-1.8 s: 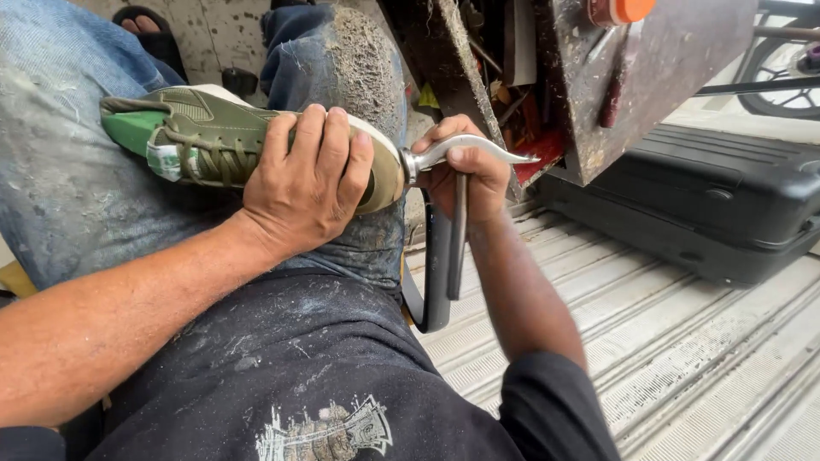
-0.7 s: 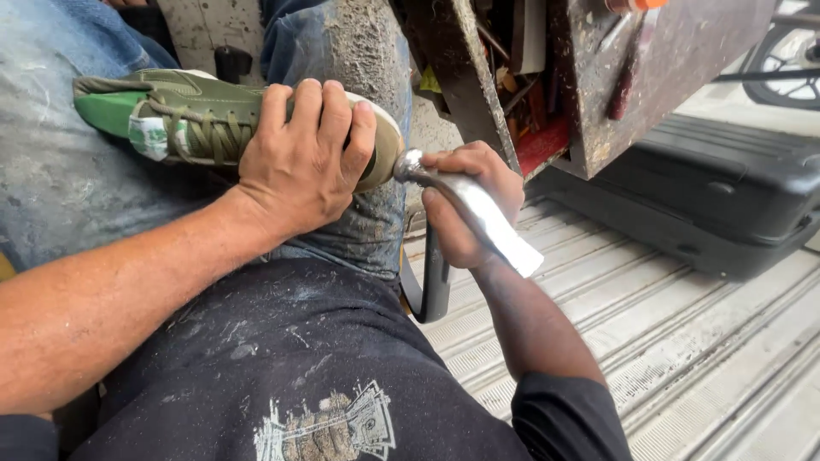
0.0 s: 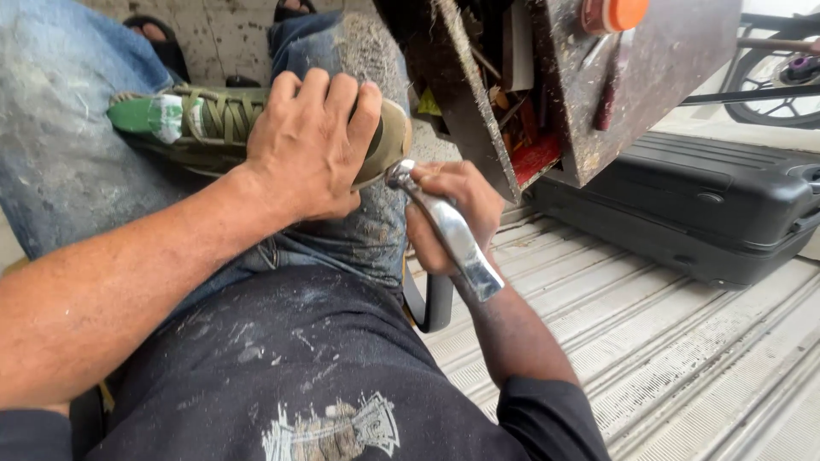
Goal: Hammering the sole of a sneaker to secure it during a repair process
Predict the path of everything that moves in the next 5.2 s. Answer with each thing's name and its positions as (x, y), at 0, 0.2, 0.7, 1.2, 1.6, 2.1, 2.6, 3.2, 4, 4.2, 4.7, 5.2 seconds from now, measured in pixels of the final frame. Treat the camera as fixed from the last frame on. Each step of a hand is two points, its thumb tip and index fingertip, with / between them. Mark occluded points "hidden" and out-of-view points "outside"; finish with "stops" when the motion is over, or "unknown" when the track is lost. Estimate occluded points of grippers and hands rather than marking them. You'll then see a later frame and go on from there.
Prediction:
olive green sneaker with a green last inside: (254, 131) (253, 130) (259, 166) (252, 168) (253, 172) (252, 171) (246, 158) (246, 159) (249, 156) (249, 165) (246, 164) (248, 202)
steel cobbler's hammer: (442, 228) (438, 228) (427, 238) (419, 262) (415, 281) (423, 250) (395, 181) (399, 161) (346, 100) (340, 103) (381, 171) (356, 258)
left hand: (349, 178)/(367, 87) (348, 172)/(362, 83) (316, 219)/(335, 210) (315, 213)/(334, 210) (322, 209)/(340, 209) (317, 218)/(338, 216) (322, 214)/(334, 214) (310, 218)/(326, 219) (309, 215)/(322, 219) (309, 218)/(319, 222) (284, 165)/(185, 160) (262, 245)/(192, 171)
right hand: (413, 202)/(425, 186) (411, 202)/(417, 185) (417, 241)/(411, 210) (385, 236)/(378, 226) (384, 274)/(393, 253) (387, 244)/(387, 225) (355, 214)/(348, 195) (362, 187)/(356, 170) (319, 144)/(306, 129) (320, 142)/(308, 128) (346, 173)/(338, 158) (318, 267)/(301, 245)

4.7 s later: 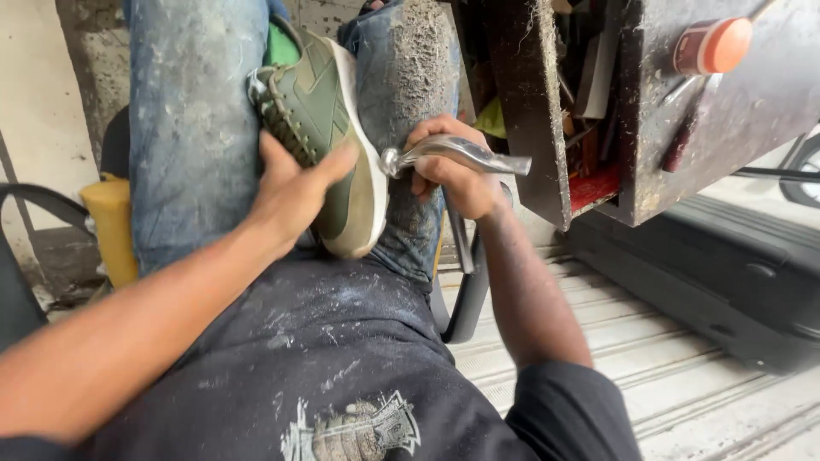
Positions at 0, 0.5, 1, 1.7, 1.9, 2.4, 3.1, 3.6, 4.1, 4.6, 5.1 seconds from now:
olive green sneaker with a green last inside: (323, 138) (324, 170) (309, 164) (307, 152) (305, 152) (301, 153) (307, 161) (301, 159) (305, 171) (309, 155) (317, 149)
steel cobbler's hammer: (451, 166) (417, 240) (404, 199) (407, 165) (393, 154) (406, 142) (438, 34) (395, 166) (388, 268) (456, 23) (503, 70)
left hand: (361, 144)/(266, 126) (328, 211)/(280, 131) (299, 209)/(268, 143) (299, 202)/(256, 137) (301, 201)/(254, 138) (297, 205)/(247, 133) (305, 212)/(246, 144) (296, 209)/(244, 138) (308, 214)/(251, 152) (312, 196)/(246, 150) (302, 199)/(253, 125)
right hand: (418, 162)/(412, 148) (379, 242)/(368, 217) (379, 199)/(372, 173) (369, 158)/(362, 130) (357, 146)/(349, 116) (361, 136)/(353, 105) (407, 40)/(387, 22) (356, 157)/(354, 133) (344, 263)/(330, 242) (424, 22)/(408, 6) (481, 50)/(478, 25)

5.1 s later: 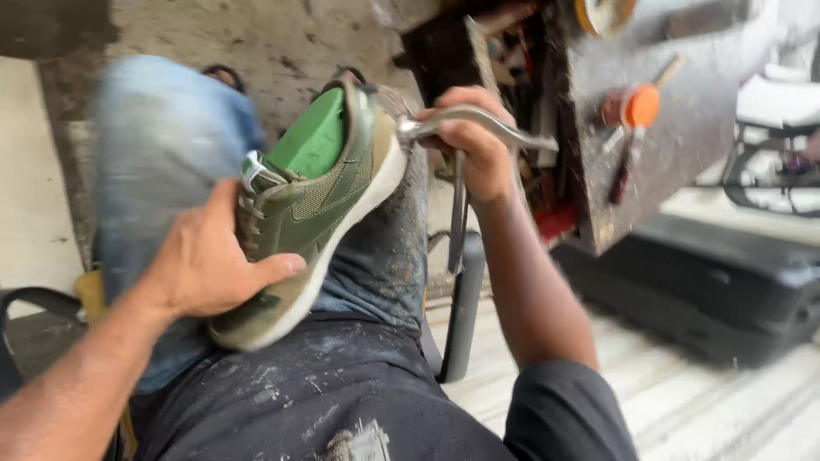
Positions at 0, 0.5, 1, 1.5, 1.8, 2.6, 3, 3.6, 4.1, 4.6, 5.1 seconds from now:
olive green sneaker with a green last inside: (307, 215) (363, 219) (375, 209) (374, 211) (362, 215) (358, 224) (367, 237) (351, 239) (339, 229) (337, 226) (344, 228)
steel cobbler's hammer: (464, 138) (500, 241) (506, 226) (523, 200) (514, 183) (534, 211) (462, 341) (442, 317) (433, 229) (437, 217) (441, 234)
left hand: (298, 263)/(247, 200) (403, 282)/(412, 186) (399, 263)/(419, 191) (400, 252)/(423, 190) (388, 272)/(420, 196) (396, 286)/(426, 224) (374, 297)/(393, 304) (364, 290)/(376, 308) (365, 288)/(367, 310) (370, 306)/(373, 308) (291, 315)/(313, 288)
right hand: (444, 124)/(439, 104) (487, 233)/(488, 215) (493, 216)/(489, 202) (488, 197)/(482, 184) (476, 194)/(471, 178) (504, 215)/(496, 198) (431, 335)/(431, 315) (407, 305)/(415, 287) (405, 216)/(412, 201) (388, 221)/(392, 195) (409, 227)/(417, 209)

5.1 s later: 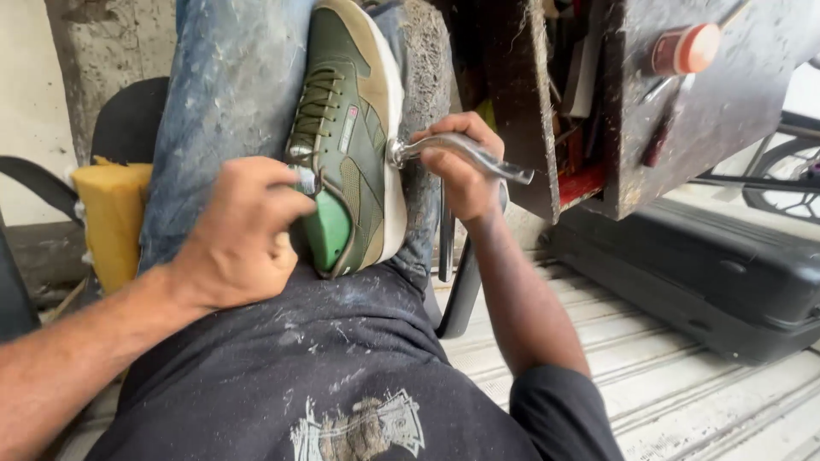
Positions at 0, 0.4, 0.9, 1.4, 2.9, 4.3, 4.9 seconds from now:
olive green sneaker with a green last inside: (348, 141) (344, 134) (338, 126) (336, 131) (295, 57) (299, 65) (295, 71)
steel cobbler's hammer: (455, 160) (448, 154) (431, 61) outside (617, 122) (467, 98) (475, 110)
left hand: (284, 232)/(309, 202) (354, 191)/(284, 112) (347, 189)/(278, 110) (337, 181)/(279, 108) (320, 116)/(320, 15) (332, 141)/outside (331, 141)/outside
right hand: (421, 148)/(431, 130) (411, 137)/(421, 113) (399, 43)/(402, 25) outside (591, 151)/(556, 149) (455, 136)/(457, 147) (466, 137)/(490, 121)

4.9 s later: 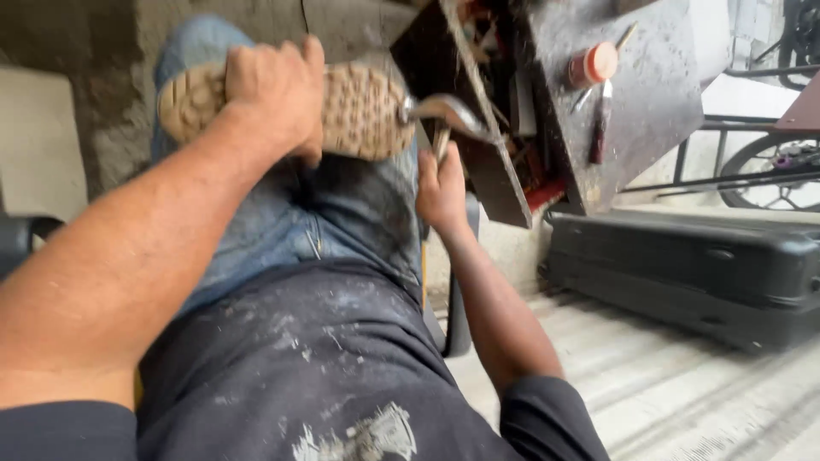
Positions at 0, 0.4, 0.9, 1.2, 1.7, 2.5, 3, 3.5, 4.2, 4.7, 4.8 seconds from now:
olive green sneaker with a green last inside: (288, 109) (303, 89) (305, 88) (309, 81) (305, 80) (293, 83) (294, 81) (301, 95) (304, 91) (296, 82) (304, 79)
steel cobbler's hammer: (442, 131) (441, 106) (371, 45) (365, 85) (497, 55) (426, 26) (331, 65) (389, 52) (277, 83) (324, 24) outside
left hand: (322, 164)/(309, 29) (257, 138)/(230, 36) (259, 133)/(225, 31) (259, 132)/(229, 18) (253, 133)/(228, 23) (249, 133)/(201, 29) (267, 138)/(231, 36) (265, 143)/(235, 39) (264, 147)/(230, 41) (266, 138)/(235, 36) (269, 138)/(235, 34)
right hand: (438, 154)/(456, 138) (439, 135)/(433, 147) (385, 88)/(383, 120) (384, 119)/(380, 147) (495, 117)/(473, 132) (408, 110)/(393, 124) (347, 117)/(350, 147) (401, 109)/(395, 129) (334, 138)/(328, 141) (350, 96)/(354, 133) (387, 79)/(377, 126)

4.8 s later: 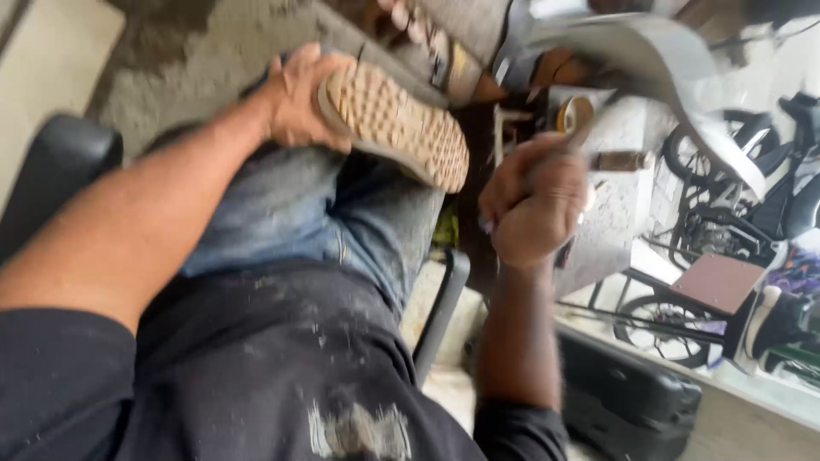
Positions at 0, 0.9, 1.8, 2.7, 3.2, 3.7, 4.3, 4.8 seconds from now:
olive green sneaker with a green last inside: (391, 125) (387, 127) (391, 132) (393, 138) (411, 123) (379, 177) (352, 181) (365, 164)
steel cobbler's hammer: (609, 90) (471, 202) (536, 139) (390, 127) (396, 265) stops
left hand: (343, 157)/(350, 72) (328, 150)/(347, 66) (329, 159)/(343, 78) (340, 155)/(355, 83) (374, 152)/(392, 75) (425, 79)/(416, 90) (375, 106)/(369, 111) (402, 108)/(394, 97)
right hand: (522, 163)/(495, 188) (493, 233)/(471, 242) (497, 183)/(485, 196) (401, 171)/(406, 188) (413, 272)/(456, 232) (461, 134)/(446, 113) (393, 98)/(380, 110) (431, 98)/(410, 98)

